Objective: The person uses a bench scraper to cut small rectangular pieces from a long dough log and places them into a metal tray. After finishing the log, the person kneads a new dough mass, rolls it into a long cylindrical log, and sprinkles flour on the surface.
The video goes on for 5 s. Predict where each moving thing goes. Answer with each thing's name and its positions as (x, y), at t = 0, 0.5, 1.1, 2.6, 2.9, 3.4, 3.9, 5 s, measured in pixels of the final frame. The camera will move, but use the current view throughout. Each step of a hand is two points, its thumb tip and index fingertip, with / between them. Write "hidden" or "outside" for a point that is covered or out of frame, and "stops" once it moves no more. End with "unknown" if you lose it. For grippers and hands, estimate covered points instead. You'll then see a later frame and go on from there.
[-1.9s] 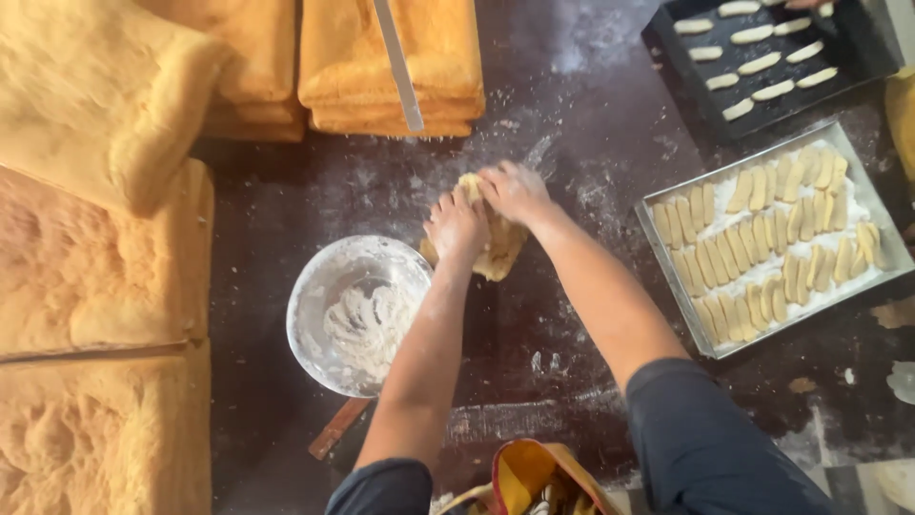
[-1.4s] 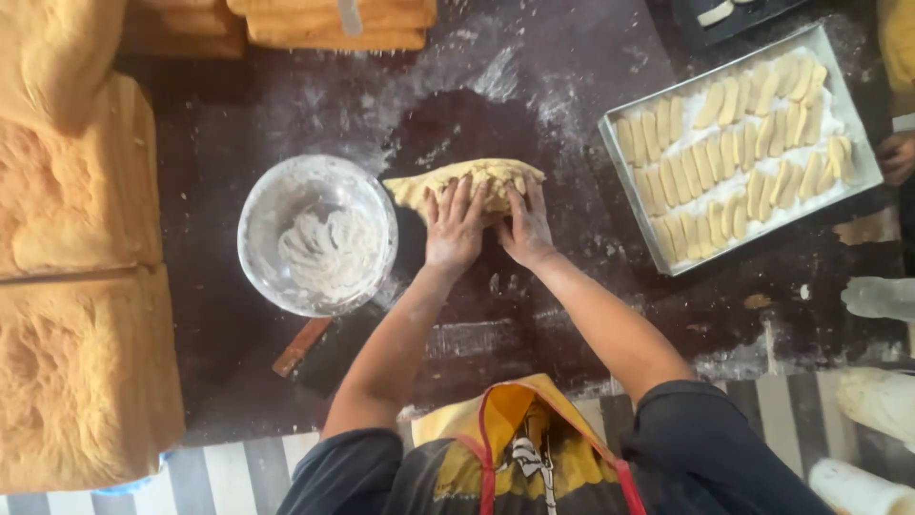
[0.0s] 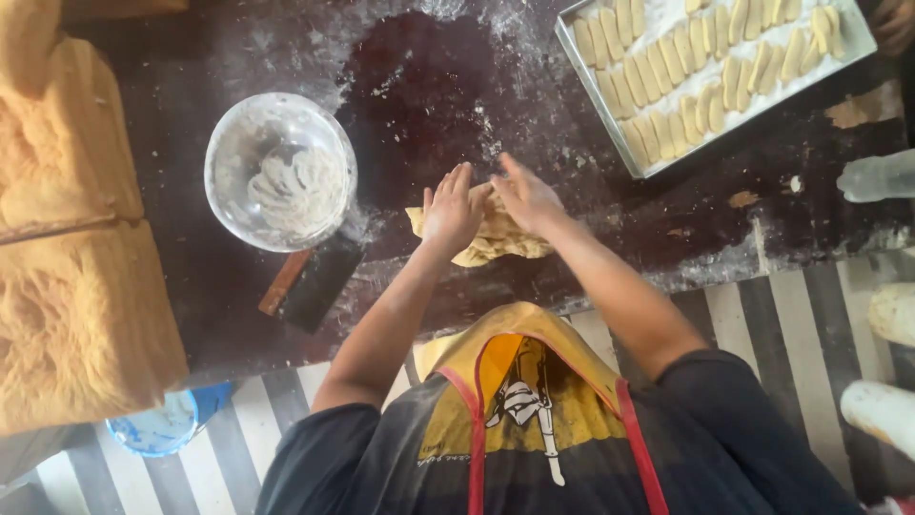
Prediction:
pale yellow dough mass: (483, 229) (442, 223) (455, 201) (462, 198) (459, 195) (471, 198) stops
left hand: (488, 208)/(470, 169) (446, 251)/(439, 223) (433, 184)/(429, 161) (479, 204)/(457, 167) (454, 173)/(444, 148) (462, 173)/(457, 154) (462, 220)/(463, 198) (467, 221)/(463, 197)
right hand: (496, 185)/(507, 155) (453, 249)/(447, 226) (477, 187)/(478, 156) (462, 202)/(470, 163) (468, 173)/(470, 146) (472, 166)/(471, 153) (491, 219)/(493, 194) (480, 219)/(485, 193)

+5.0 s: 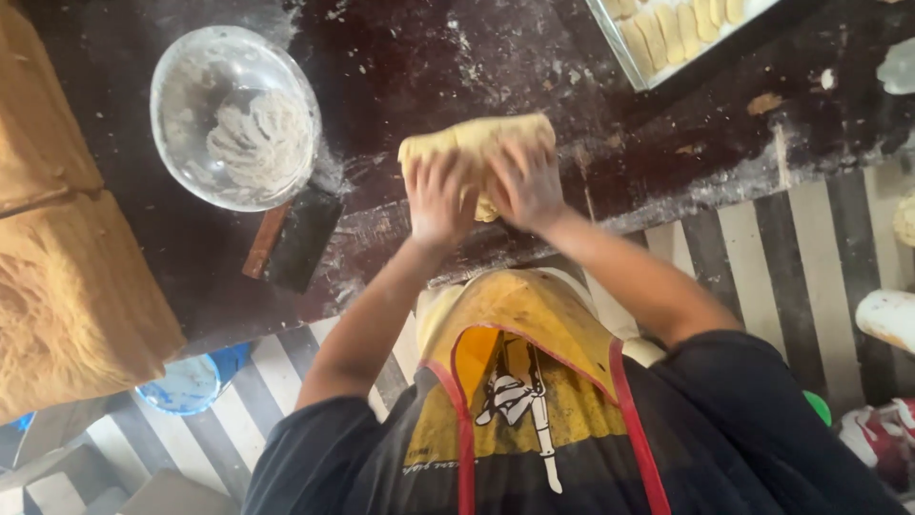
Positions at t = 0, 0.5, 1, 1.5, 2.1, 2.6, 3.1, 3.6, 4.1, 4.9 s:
pale yellow dough mass: (478, 154) (481, 178) (471, 144) (450, 159) (437, 178) (444, 137) (469, 199) (466, 125) (459, 191) (494, 147)
left hand: (473, 181)/(466, 154) (470, 185)/(459, 152) (472, 139)/(453, 112) (450, 208)/(439, 178) (436, 203)/(422, 177) (428, 118)/(420, 111) (482, 269)/(477, 234) (469, 101)/(454, 92) (465, 247)/(462, 217) (489, 132)/(465, 96)
right hand: (486, 177)/(489, 147) (497, 184)/(500, 153) (473, 136)/(472, 110) (470, 207)/(464, 177) (445, 209)/(432, 182) (440, 118)/(437, 96) (495, 261)/(483, 231) (460, 151)/(468, 90) (489, 248)/(478, 214) (497, 138)/(492, 105)

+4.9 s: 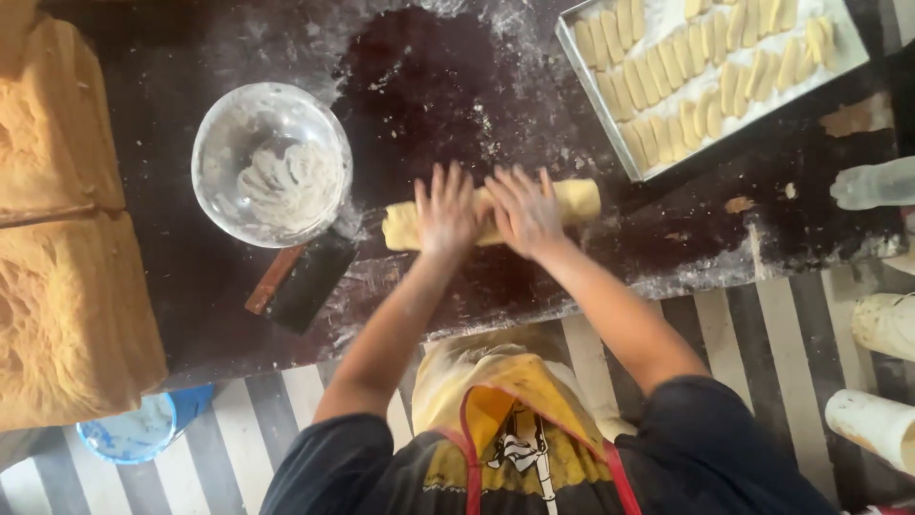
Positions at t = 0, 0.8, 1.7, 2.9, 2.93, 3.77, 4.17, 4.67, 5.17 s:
pale yellow dough mass: (490, 213) (472, 153) (462, 187) (413, 166) (412, 177) (410, 127) (450, 251) (534, 235) (547, 264)
metal bowl of flour: (272, 164) (272, 164) (272, 164) (272, 164) (272, 164) (272, 164) (272, 164) (272, 164) (319, 224)
left hand: (488, 200)/(467, 165) (447, 112)/(405, 80) (429, 143)/(395, 117) (411, 175)/(386, 138) (414, 198)/(390, 159) (394, 100)/(354, 74) (411, 310)/(393, 279) (460, 212)/(433, 179) (314, 280)/(298, 275)
right hand: (494, 206)/(491, 176) (474, 117)/(488, 78) (466, 146)/(483, 109) (448, 180)/(449, 135) (453, 206)/(450, 160) (447, 93)/(459, 57) (505, 288)/(476, 281) (536, 158)/(555, 116) (322, 246)/(301, 193)

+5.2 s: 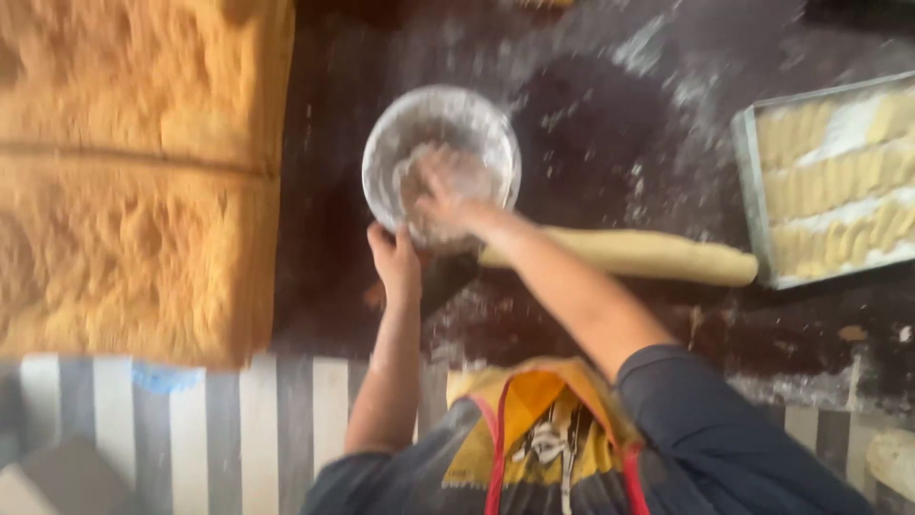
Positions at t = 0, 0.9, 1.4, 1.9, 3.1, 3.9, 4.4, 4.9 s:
pale yellow dough mass: (618, 252) (618, 252) (618, 252) (618, 252) (618, 252) (650, 241) (620, 275) (593, 197)
metal bowl of flour: (440, 166) (453, 117) (499, 95) stops
bench scraper with wooden handle: (429, 283) (429, 283) (428, 232) (433, 225) (523, 111) stops
left hand: (404, 224)/(391, 217) (415, 176)/(402, 165) (420, 243)/(404, 206) (408, 234)/(385, 211) (509, 303)/(493, 266) (566, 291)/(564, 263) (552, 321)/(544, 283) (536, 187)/(511, 158)
right hand: (419, 201)/(421, 153) (462, 159)/(457, 148) outside/(809, 505) (609, 317)/(600, 300) (720, 366)/(723, 357) (648, 289)/(655, 270) (599, 326)/(602, 299) (570, 212)/(594, 183)

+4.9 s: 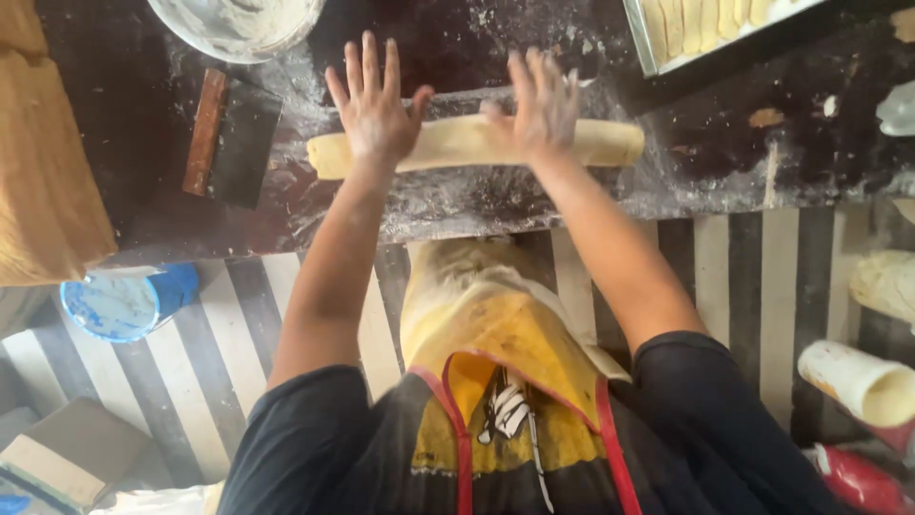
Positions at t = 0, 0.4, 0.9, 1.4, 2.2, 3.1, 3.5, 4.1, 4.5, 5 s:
pale yellow dough mass: (475, 140) (458, 173) (451, 134) (458, 188) (539, 203) (579, 206) (564, 216) (601, 200) (559, 120) (480, 189)
left hand: (429, 86)/(387, 41) (416, 193)/(395, 148) (474, 137)/(433, 74) (464, 212)/(445, 162) (485, 116)/(445, 67) (465, 164)/(433, 127) (425, 227)/(393, 195) (501, 249)/(497, 215) (477, 80)/(442, 51) (452, 237)/(432, 196)
right hand: (486, 108)/(517, 54) (478, 212)/(485, 155) (482, 152)/(506, 93) (503, 216)/(498, 175) (533, 151)/(536, 104) (511, 178)/(519, 127) (469, 237)/(465, 180) (616, 218)/(639, 156) (577, 89)/(598, 31) (553, 235)/(543, 202)

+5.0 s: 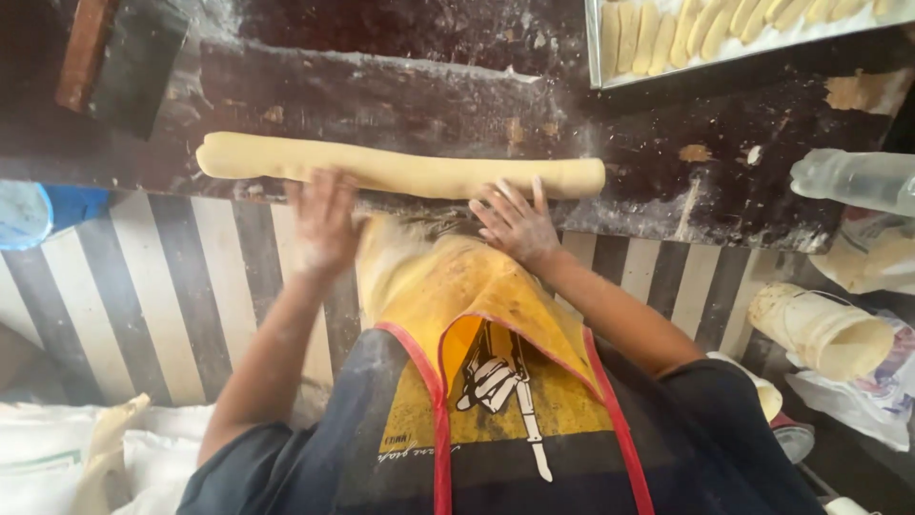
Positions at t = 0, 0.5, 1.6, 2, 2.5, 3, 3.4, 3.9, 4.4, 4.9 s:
pale yellow dough mass: (402, 172) (386, 82) (388, 144) (413, 125) (457, 197) (539, 185) (585, 141) (580, 192) (578, 162) (558, 138)
left hand: (378, 219)/(362, 173) (430, 38)/(401, 1) (449, 220)/(454, 176) (486, 94)/(469, 35) (489, 216)/(506, 180) (431, 205)/(426, 144) (488, 62)/(460, 4) (437, 194)/(420, 142) (415, 198)/(405, 152) (388, 58)/(357, 56)
right hand: (479, 230)/(472, 195) (469, 48)/outside (496, 236)/(502, 200) (526, 111)/(568, 58) (509, 217)/(529, 184) (461, 209)/(472, 170) (505, 92)/(520, 44) (447, 202)/(458, 153) (445, 215)/(441, 168) (400, 81)/(435, 13)

